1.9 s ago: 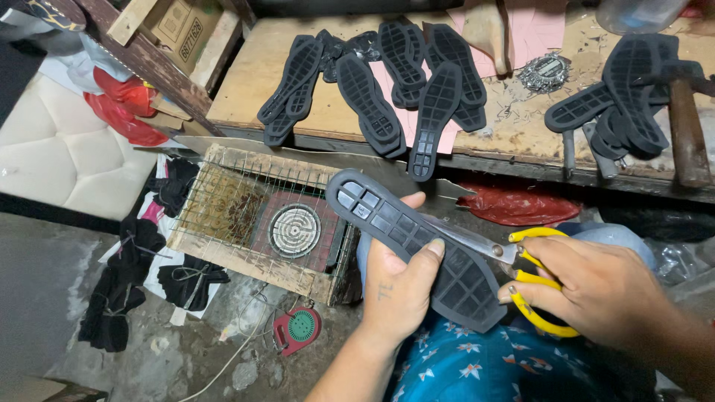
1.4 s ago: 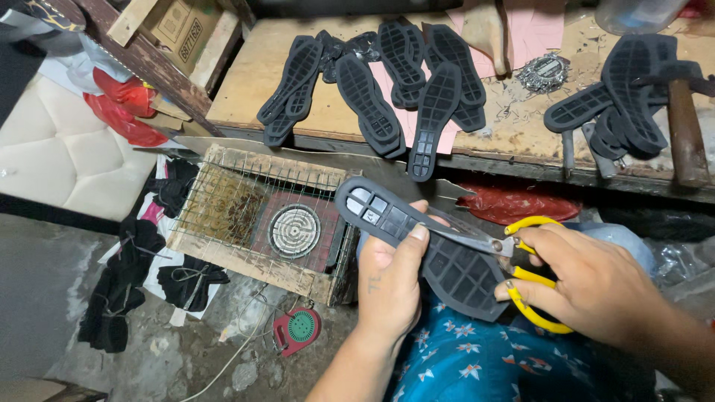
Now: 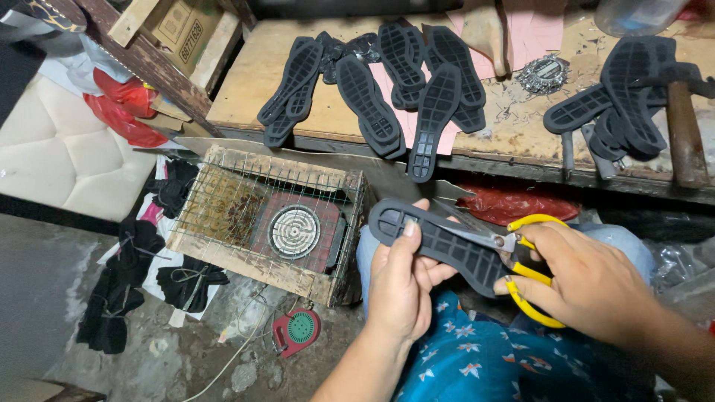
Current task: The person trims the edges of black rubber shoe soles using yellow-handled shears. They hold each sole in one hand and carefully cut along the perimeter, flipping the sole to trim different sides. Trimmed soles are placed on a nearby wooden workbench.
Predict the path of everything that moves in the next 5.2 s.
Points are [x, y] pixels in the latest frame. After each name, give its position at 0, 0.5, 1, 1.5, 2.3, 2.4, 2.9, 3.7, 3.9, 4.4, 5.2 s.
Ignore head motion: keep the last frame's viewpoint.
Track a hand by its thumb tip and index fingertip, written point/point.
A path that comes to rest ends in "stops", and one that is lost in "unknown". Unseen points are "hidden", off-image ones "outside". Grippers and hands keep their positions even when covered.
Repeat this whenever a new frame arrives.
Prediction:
yellow-handled shears: [509, 246] [506, 249] [507, 250] [519, 245] [517, 250] [523, 242] [518, 235] [518, 237] [517, 238] [528, 252] [565, 189]
black rubber shoe sole: [441, 243] [457, 259] [460, 259] [468, 263] [467, 268] [464, 272] [465, 273] [430, 299] [435, 298] [407, 302] [448, 289]
left hand: [410, 227]/[429, 207] [422, 232]/[458, 234] [432, 237]/[464, 239] [408, 237]/[434, 198] [407, 239]/[437, 198] [403, 234]/[426, 191] [404, 230]/[439, 189] [392, 225]/[450, 217] [392, 227]/[451, 235] [383, 223]/[457, 240] [501, 314]/[474, 242]
right hand: [503, 287]/[517, 237] [506, 290]/[523, 244] [505, 289]/[522, 244] [519, 290]/[531, 241] [517, 298]/[529, 249] [529, 284]/[537, 234] [520, 279]/[539, 228] [515, 279]/[539, 227] [511, 284]/[535, 232] [527, 299]/[545, 244] [543, 225]/[519, 216]

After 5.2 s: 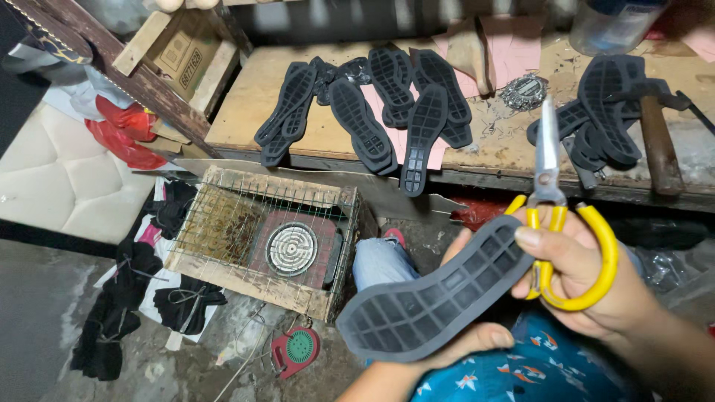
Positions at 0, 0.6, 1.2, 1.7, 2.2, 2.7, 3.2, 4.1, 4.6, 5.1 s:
yellow-handled shears: [547, 199] [490, 256] [495, 261] [500, 255] [507, 258] [520, 257] [512, 260] [514, 262] [528, 254] [513, 258]
black rubber shoe sole: [441, 299] [387, 308] [377, 305] [370, 298] [364, 278] [375, 247] [381, 245] [378, 245] [383, 229] [377, 236]
left hand: [493, 321]/[464, 252] [431, 267]/[381, 223] [430, 272]/[380, 231] [432, 286]/[397, 236] [418, 286]/[396, 224] [404, 284]/[412, 211] [409, 288]/[415, 210] [415, 281]/[383, 191] [398, 253]/[388, 202] [392, 245]/[396, 211]
right hand: [528, 234]/[506, 225] [482, 297]/[500, 245] [488, 311]/[504, 268] [496, 296]/[516, 248] [504, 300]/[526, 254] [523, 301]/[533, 243] [508, 304]/[530, 252] [511, 308]/[533, 256] [528, 302]/[542, 243] [517, 300]/[533, 246]

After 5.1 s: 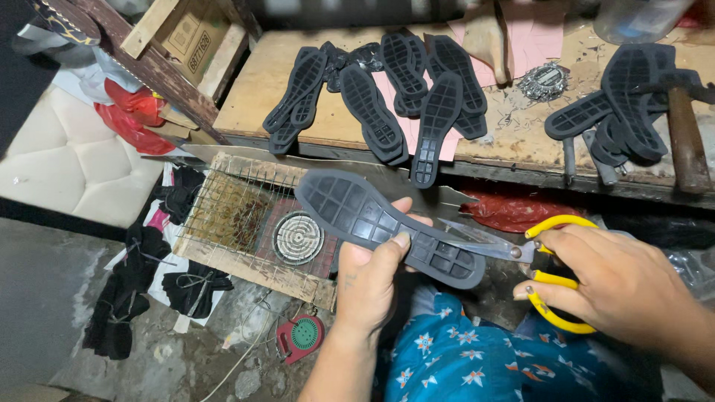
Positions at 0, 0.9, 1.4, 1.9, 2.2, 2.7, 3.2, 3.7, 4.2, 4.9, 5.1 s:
black rubber shoe sole: [387, 229] [397, 229] [398, 231] [408, 232] [410, 236] [402, 230] [413, 238] [420, 240] [425, 241] [433, 246] [433, 246]
left hand: [402, 238]/[406, 203] [412, 241]/[418, 207] [412, 242]/[421, 209] [431, 250]/[432, 213] [434, 251]/[433, 215] [448, 253]/[424, 203] [415, 234]/[425, 211] [421, 235]/[422, 215] [416, 237]/[429, 226] [435, 243]/[446, 228] [435, 246]/[445, 229]
right hand: [528, 298]/[547, 243] [523, 301]/[538, 241] [524, 304]/[539, 250] [524, 301]/[537, 244] [517, 300]/[535, 247] [526, 295]/[540, 250] [518, 297]/[533, 239] [516, 290]/[538, 241] [519, 292]/[536, 237] [515, 291]/[537, 243] [515, 291]/[537, 246]

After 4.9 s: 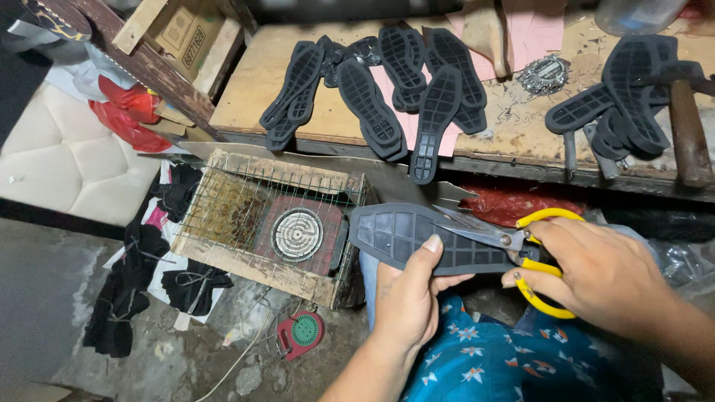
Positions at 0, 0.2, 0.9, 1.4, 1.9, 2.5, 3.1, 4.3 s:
yellow-handled shears: [515, 242] [516, 243] [538, 228] [513, 226] [505, 217] [555, 168] [503, 232] [540, 253]
black rubber shoe sole: [432, 242] [433, 243] [440, 240] [446, 214] [453, 203] [435, 284] [452, 260] [430, 220]
left hand: [434, 240]/[446, 225] [435, 242]/[445, 226] [437, 237]/[441, 221] [388, 204]/[422, 158] [467, 232]/[432, 158] [460, 223]/[511, 235] [410, 211]/[464, 192] [450, 246]/[427, 216]
right hand: [515, 287]/[537, 238] [515, 287]/[537, 242] [529, 258]/[526, 236] [498, 256]/[490, 236] [494, 239]/[486, 223] [529, 205]/[522, 181] [491, 255]/[480, 229] [529, 297]/[550, 244]

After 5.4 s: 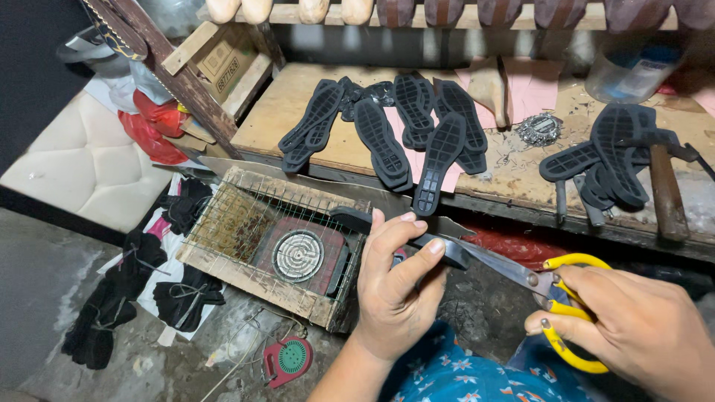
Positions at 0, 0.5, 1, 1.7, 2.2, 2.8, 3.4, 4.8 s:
yellow-handled shears: [543, 286] [550, 281] [554, 288] [565, 283] [540, 294] [535, 292] [510, 284] [555, 252]
black rubber shoe sole: [416, 236] [416, 238] [420, 241] [417, 239] [443, 278] [451, 296] [471, 294] [453, 114]
black rubber shoe sole: [438, 161] [438, 161] [438, 161] [438, 161] [438, 161] [438, 161] [438, 161] [454, 140]
left hand: [445, 268]/[441, 246] [437, 271]/[441, 250] [439, 272]/[446, 253] [445, 274]/[443, 248] [407, 242]/[443, 220] [428, 251]/[444, 207] [419, 253]/[413, 234] [453, 213]/[433, 170]
right hand: [539, 331]/[559, 273] [544, 326]/[568, 270] [556, 336]/[568, 279] [567, 329]/[584, 275] [533, 316]/[522, 288] [519, 309]/[513, 281] [494, 310]/[497, 285] [544, 257]/[562, 241]

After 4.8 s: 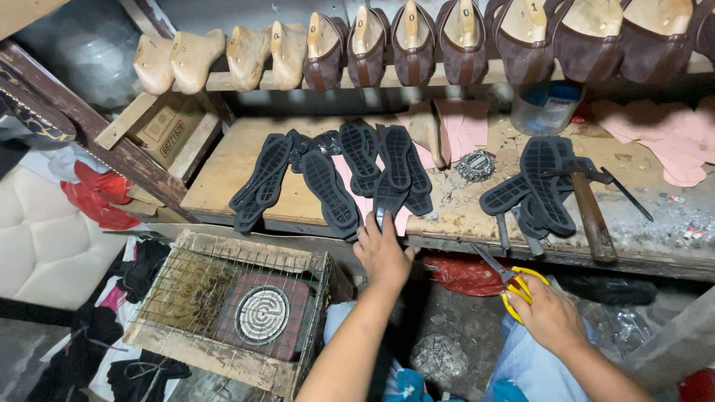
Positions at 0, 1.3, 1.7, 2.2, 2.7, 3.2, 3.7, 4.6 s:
yellow-handled shears: [509, 279] [497, 310] [490, 351] [484, 356] [487, 355] [481, 353] [489, 355] [493, 358]
black rubber shoe sole: [389, 194] [386, 292] [326, 298] [316, 303] [315, 304] [327, 309] [326, 305] [342, 309]
left hand: [411, 251]/[386, 212] [376, 288]/[369, 259] [335, 290]/[327, 267] [330, 296]/[315, 270] [330, 296]/[319, 277] [345, 302]/[335, 280] [347, 305]/[340, 282] [371, 315]/[366, 295]
right hand: [500, 286]/[515, 267] [465, 335]/[475, 304] outside/[476, 329] outside/[491, 352] [497, 395]/[496, 341] [487, 395]/[484, 342] outside/[494, 352] outside/[502, 397]

